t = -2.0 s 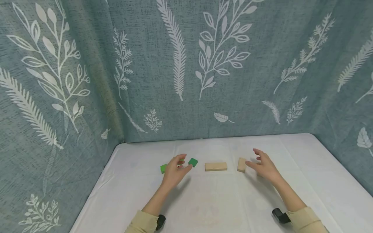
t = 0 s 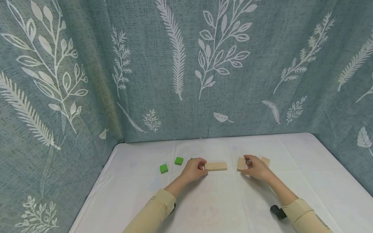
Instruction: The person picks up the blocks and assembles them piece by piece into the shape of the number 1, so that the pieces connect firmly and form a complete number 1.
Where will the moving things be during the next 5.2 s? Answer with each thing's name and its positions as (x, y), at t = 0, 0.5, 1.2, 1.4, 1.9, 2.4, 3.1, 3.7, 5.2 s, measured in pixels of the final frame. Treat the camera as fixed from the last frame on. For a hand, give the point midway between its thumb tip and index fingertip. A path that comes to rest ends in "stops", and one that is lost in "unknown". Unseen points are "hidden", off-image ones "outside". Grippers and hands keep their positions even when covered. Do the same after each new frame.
long light wooden block: (216, 166) (215, 166) (216, 167) (216, 168) (213, 171) (213, 178) (217, 191) (218, 203) (218, 217)
left hand: (199, 166) (198, 166) (199, 167) (199, 168) (197, 172) (196, 178) (198, 190) (199, 202) (198, 216)

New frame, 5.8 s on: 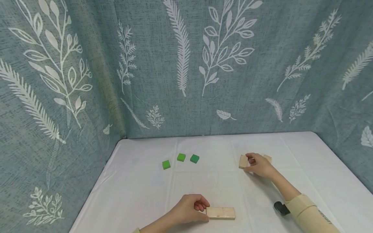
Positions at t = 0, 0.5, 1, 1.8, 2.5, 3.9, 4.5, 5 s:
light wooden block: (244, 162) (244, 162) (242, 163) (236, 169) (228, 178) (220, 196) stops
right hand: (236, 161) (236, 162) (235, 163) (229, 168) (222, 177) (212, 193) stops

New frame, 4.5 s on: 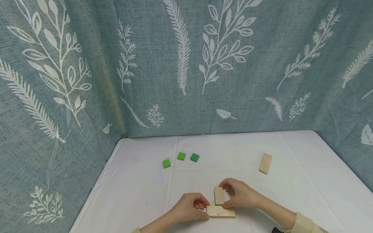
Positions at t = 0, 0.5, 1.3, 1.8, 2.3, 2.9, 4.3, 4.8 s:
right hand: (212, 193) (212, 192) (212, 190) (217, 184) (224, 176) (235, 166) (255, 156) (256, 157)

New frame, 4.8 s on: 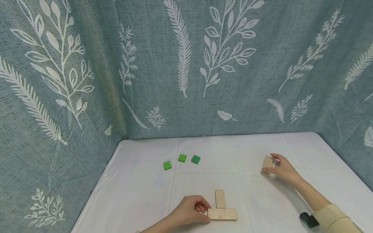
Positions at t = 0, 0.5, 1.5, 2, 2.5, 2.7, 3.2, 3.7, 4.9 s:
long light wooden block: (267, 165) (267, 165) (267, 165) (265, 165) (262, 165) (259, 166) (252, 165) (245, 166) (224, 178)
right hand: (258, 160) (258, 163) (258, 164) (257, 163) (254, 163) (251, 163) (244, 163) (236, 164) (217, 174)

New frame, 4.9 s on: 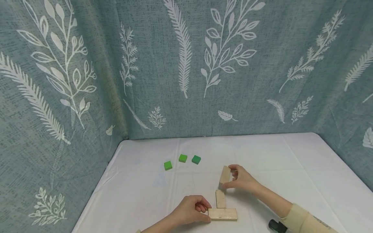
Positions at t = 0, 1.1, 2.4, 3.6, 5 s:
right hand: (217, 174) (213, 175) (212, 175) (210, 173) (203, 163)

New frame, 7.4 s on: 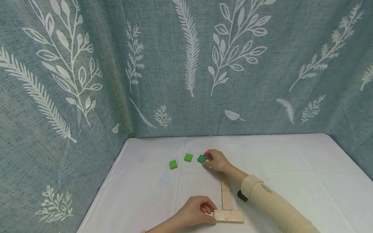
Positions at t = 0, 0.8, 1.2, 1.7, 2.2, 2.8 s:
dark green square block: (202, 159) (204, 158) (209, 157) (216, 157) (220, 160) (222, 162)
right hand: (195, 158) (198, 158) (203, 156) (209, 157) (214, 159) (216, 161)

